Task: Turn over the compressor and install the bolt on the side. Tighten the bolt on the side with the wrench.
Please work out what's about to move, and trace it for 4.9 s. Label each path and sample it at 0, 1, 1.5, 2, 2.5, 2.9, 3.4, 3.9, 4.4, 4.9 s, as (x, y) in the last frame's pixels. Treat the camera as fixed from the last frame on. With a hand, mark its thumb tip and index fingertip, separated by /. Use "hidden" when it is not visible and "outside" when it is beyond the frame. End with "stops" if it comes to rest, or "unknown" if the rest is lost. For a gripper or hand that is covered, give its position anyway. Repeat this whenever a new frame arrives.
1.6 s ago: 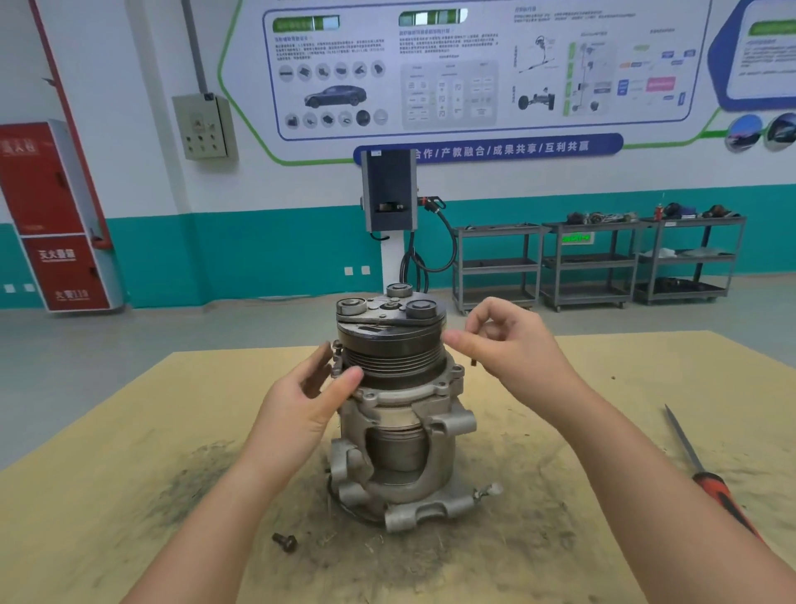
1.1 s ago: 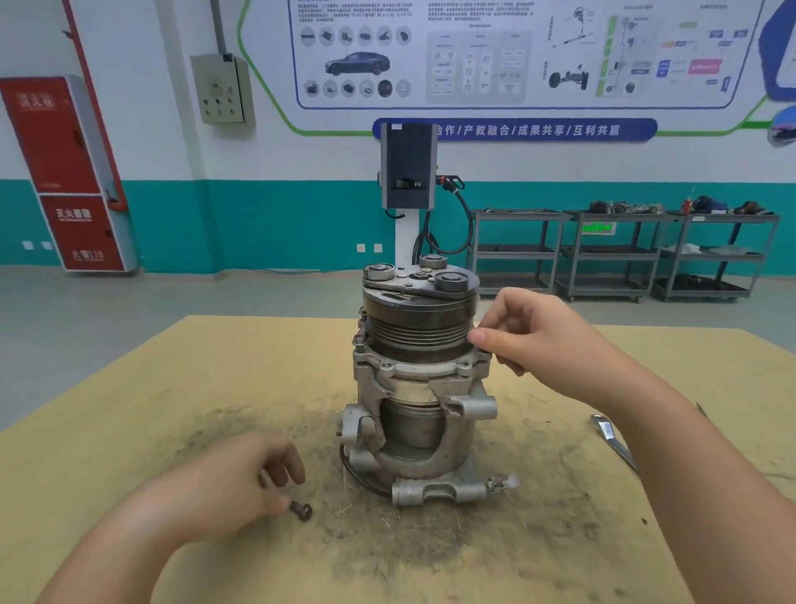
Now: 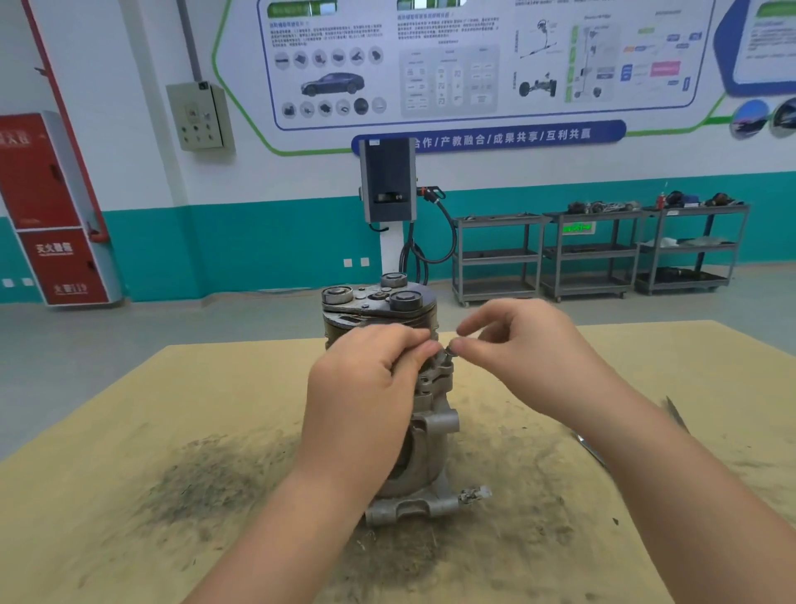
metal compressor with pulley: (398, 405) (398, 405) (398, 405) (398, 405) (389, 401) (389, 402) (381, 399) stops
silver offset ring wrench: (599, 458) hidden hidden hidden (636, 488) (588, 459) (477, 451) (425, 364) (434, 347) (411, 368)
left hand: (429, 344)/(433, 336) (412, 350)/(402, 342) (421, 365)/(411, 354) (373, 374)/(300, 305) (393, 430)/(365, 378) (389, 419)/(328, 352) (429, 411)/(431, 470) (318, 385)/(369, 426) (419, 444)/(439, 452) (356, 394)/(362, 454)
right hand: (442, 334)/(448, 334) (434, 347)/(431, 342) (435, 346)/(429, 346) (439, 335)/(440, 333) (588, 458)/(626, 461) (564, 419)/(574, 433) (451, 467)/(469, 469) (418, 364)/(402, 375) (422, 319)/(414, 368) (400, 376)/(376, 273)

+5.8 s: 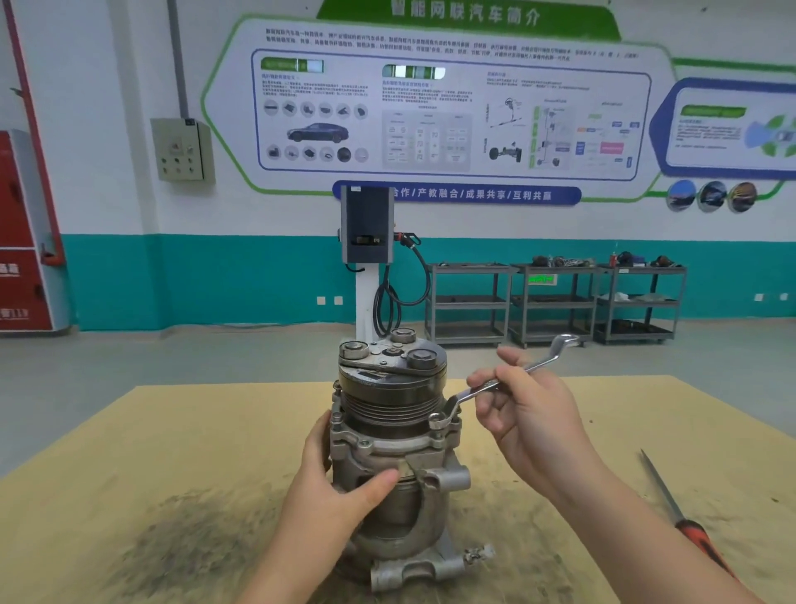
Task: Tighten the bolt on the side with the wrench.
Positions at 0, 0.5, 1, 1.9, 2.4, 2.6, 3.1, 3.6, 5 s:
silver offset ring wrench: (504, 379) (538, 466) (493, 421) (519, 379) (553, 427) (543, 473) (546, 392) (537, 471) (518, 370)
left hand: (402, 485)/(345, 408) (398, 477)/(360, 419) (404, 484)/(356, 434) (404, 504)/(353, 424) (419, 506)/(363, 430) (416, 503)/(362, 427) (394, 492)/(353, 418) (318, 425)/(315, 390) (347, 387)/(363, 384)
right hand: (491, 372)/(497, 350) (498, 444)/(486, 438) (442, 405)/(415, 403) (512, 364)/(517, 364) (538, 409)/(546, 405) (507, 433)/(504, 426) (534, 367)/(530, 373) (522, 429)/(515, 433) (510, 359)/(516, 350)

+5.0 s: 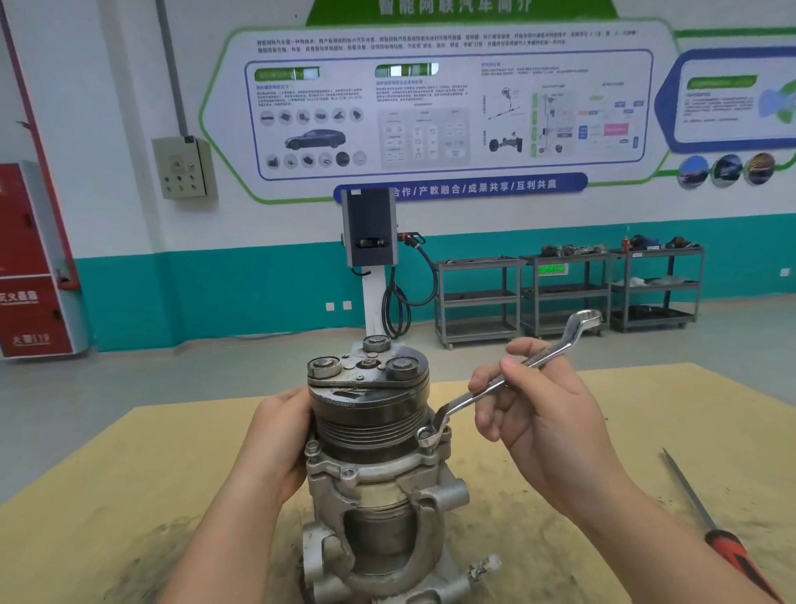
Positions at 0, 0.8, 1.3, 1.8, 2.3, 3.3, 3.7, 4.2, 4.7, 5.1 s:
silver offset ring wrench: (510, 374) (549, 383) (527, 403) (516, 431) (507, 387) (517, 384) (534, 508) (511, 386) (475, 417) (518, 380)
left hand: (331, 401)/(348, 396) (328, 399)/(342, 394) (329, 388)/(343, 391) (323, 399)/(333, 391) (320, 403)/(338, 398) (320, 406)/(332, 401) (325, 393)/(330, 395) (320, 402)/(325, 397) (327, 397)/(335, 397) (322, 401)/(334, 395)
right hand: (501, 362)/(507, 351) (535, 371)/(537, 361) (528, 375)/(523, 383) (450, 416)/(443, 401) (503, 374)/(502, 367) (511, 368)/(497, 368) (474, 462)/(457, 461) (503, 368)/(489, 377) (468, 393)/(456, 404) (513, 359)/(499, 368)

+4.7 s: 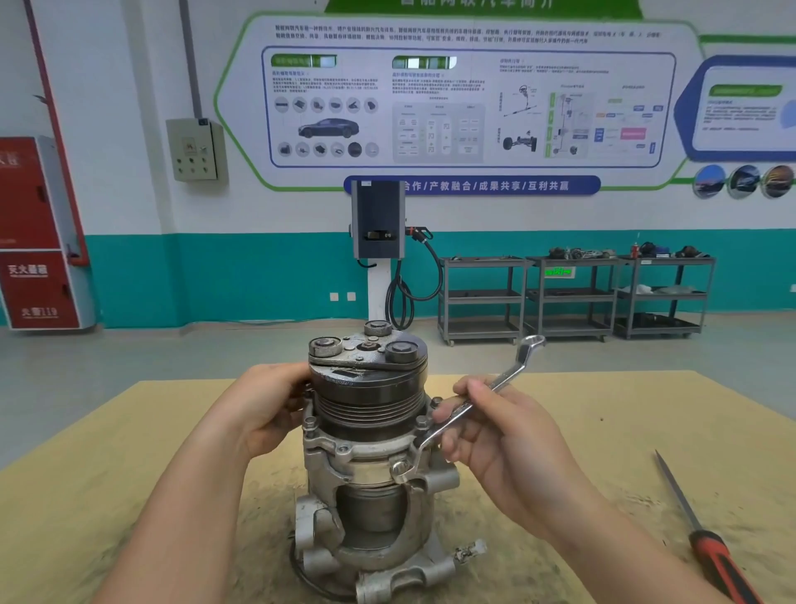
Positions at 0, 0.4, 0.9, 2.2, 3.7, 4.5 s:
silver offset ring wrench: (470, 403) (514, 370) (550, 414) (531, 428) (495, 387) (539, 406)
left hand: (326, 379)/(334, 378) (321, 381)/(333, 378) (319, 410)/(333, 384) (326, 395)/(341, 384) (317, 396)/(331, 380) (318, 386)/(334, 378)
right hand: (464, 381)/(451, 390) (511, 349)/(496, 357) (531, 394)/(504, 395) (479, 387)/(445, 394) (488, 367)/(477, 368) (528, 374)/(525, 375)

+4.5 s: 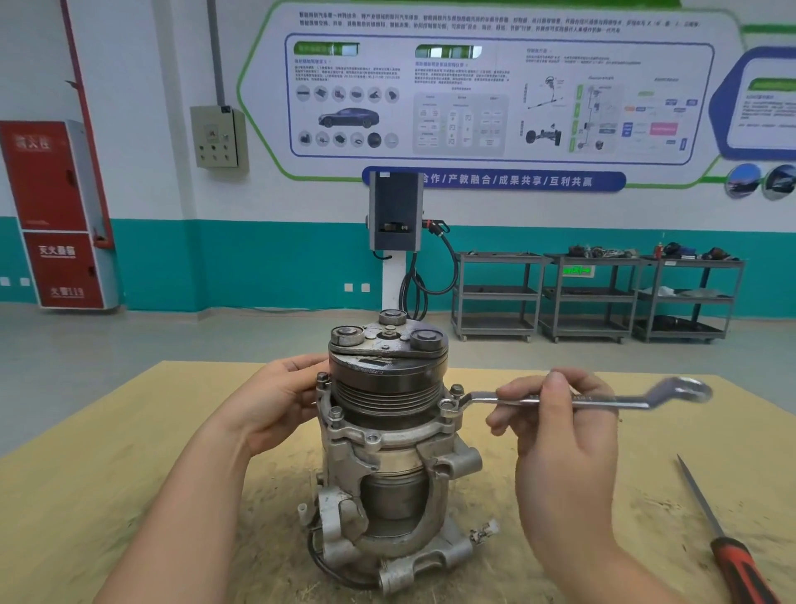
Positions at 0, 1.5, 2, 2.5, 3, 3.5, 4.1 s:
silver offset ring wrench: (566, 401) (517, 445) (545, 368) (560, 467) (570, 367) (575, 406) (581, 363)
right hand: (555, 368)/(552, 368) (453, 407)/(434, 398) (521, 358)/(536, 340) (499, 417)/(494, 413) (548, 348)/(556, 331) (562, 371)/(556, 377) (558, 337)/(551, 334)

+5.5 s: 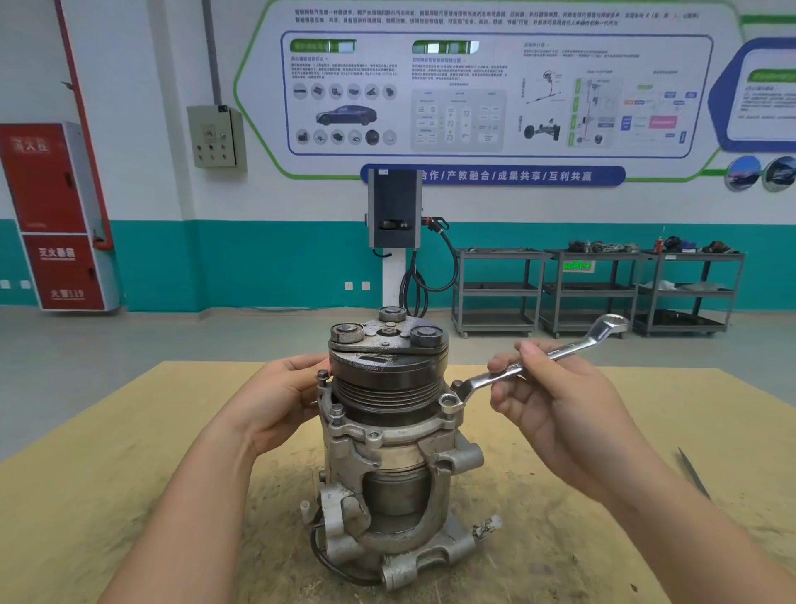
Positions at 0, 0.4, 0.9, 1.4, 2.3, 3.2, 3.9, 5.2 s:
silver offset ring wrench: (532, 362) (519, 376) (514, 366) (469, 506) (587, 408) (514, 522) (586, 404) (584, 413)
short dark hex bolt: (449, 405) (451, 403) (451, 405) (445, 403) (457, 417) (457, 421) (465, 418) (464, 420)
left hand: (341, 375)/(354, 365) (339, 377)/(349, 365) (340, 376)/(345, 367) (343, 373)/(345, 366) (370, 367)/(394, 376) (350, 381)/(364, 369) stops
right hand: (520, 342)/(513, 349) (508, 359)/(496, 369) (500, 351)/(504, 354) (426, 457)/(422, 455) (573, 385)/(579, 367) (469, 474)/(453, 468) (577, 386)/(574, 380) (580, 397)/(567, 397)

